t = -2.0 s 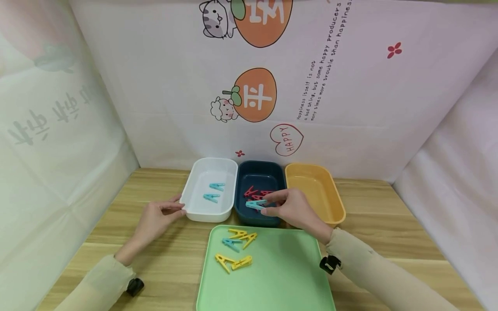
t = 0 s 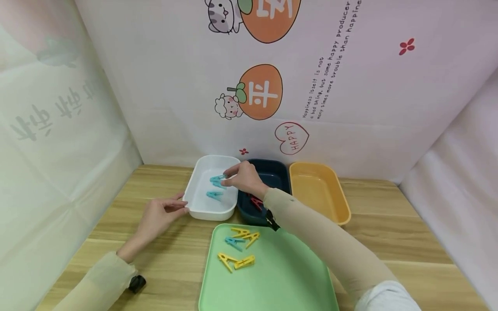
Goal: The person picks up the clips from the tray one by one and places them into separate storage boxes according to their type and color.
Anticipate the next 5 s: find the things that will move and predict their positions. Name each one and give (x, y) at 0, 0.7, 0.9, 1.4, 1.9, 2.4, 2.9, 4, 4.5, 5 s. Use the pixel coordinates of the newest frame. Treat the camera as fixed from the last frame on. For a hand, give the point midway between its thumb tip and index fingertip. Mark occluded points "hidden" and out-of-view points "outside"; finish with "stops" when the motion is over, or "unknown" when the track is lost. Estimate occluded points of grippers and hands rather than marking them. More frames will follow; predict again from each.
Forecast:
right hand: (227, 180) (224, 180) (223, 181) (225, 180) (231, 189) (245, 205) (256, 228) (260, 264) (263, 261) (264, 266)

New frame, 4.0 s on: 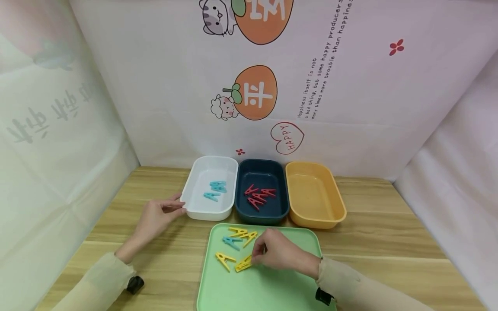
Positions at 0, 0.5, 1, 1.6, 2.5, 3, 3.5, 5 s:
yellow clip: (245, 263) (249, 262) (250, 263) (255, 262) (261, 262) (264, 262) (266, 259) (294, 219)
right hand: (256, 262) (260, 259) (260, 264) (266, 265) (270, 265) (273, 264) (275, 261) (305, 220)

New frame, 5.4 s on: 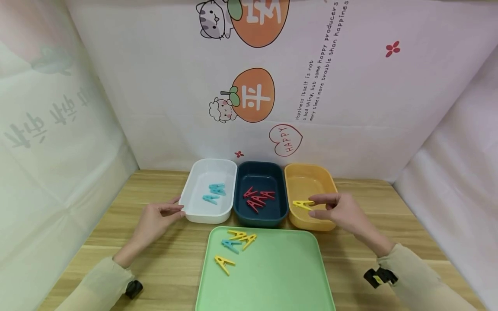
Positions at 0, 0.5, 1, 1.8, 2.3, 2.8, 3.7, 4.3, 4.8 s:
yellow clip: (303, 205) (307, 191) (303, 189) (301, 190) (301, 198) stops
right hand: (314, 207) (317, 193) (311, 190) (310, 191) (313, 187) (313, 193) (303, 223) (290, 237) (277, 243)

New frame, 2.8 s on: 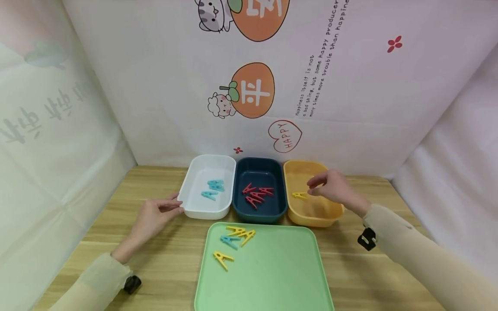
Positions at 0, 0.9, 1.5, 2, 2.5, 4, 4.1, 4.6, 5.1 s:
yellow clip: (247, 237) (247, 237) (247, 237) (247, 237) (247, 237) (247, 237) (247, 237) (251, 247) (255, 248)
right hand: (312, 190) (303, 219) (290, 234) (276, 240) (264, 241) (253, 240) (253, 240) (258, 247) (263, 254)

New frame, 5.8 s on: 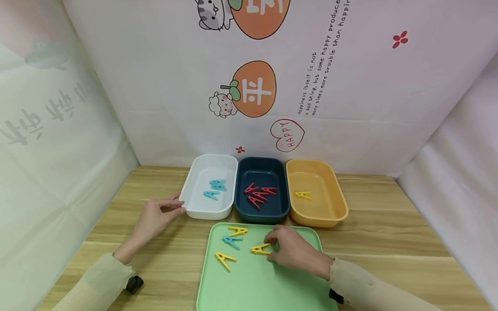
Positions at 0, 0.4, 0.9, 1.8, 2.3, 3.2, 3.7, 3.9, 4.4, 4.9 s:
yellow clip: (261, 250) (265, 250) (268, 250) (271, 246) (278, 234) (303, 197) (309, 190) (308, 190) (309, 194) (307, 204)
right hand: (270, 253) (274, 253) (277, 251) (280, 245) (289, 235) (314, 197) (318, 190) (317, 191) (316, 196) (320, 190)

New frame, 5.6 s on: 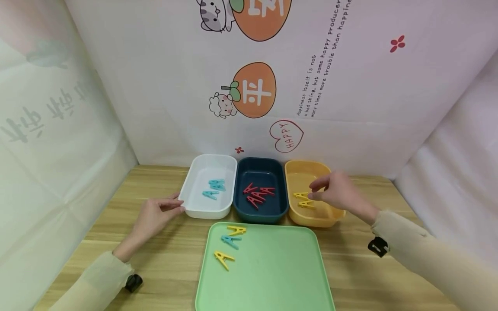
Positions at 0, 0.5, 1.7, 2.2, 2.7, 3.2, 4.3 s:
light blue clip: (230, 240) (230, 240) (230, 240) (230, 240) (230, 240) (231, 240) (251, 248)
right hand: (313, 193) (304, 209) (266, 246) (254, 246) (245, 243) (239, 246) (261, 253)

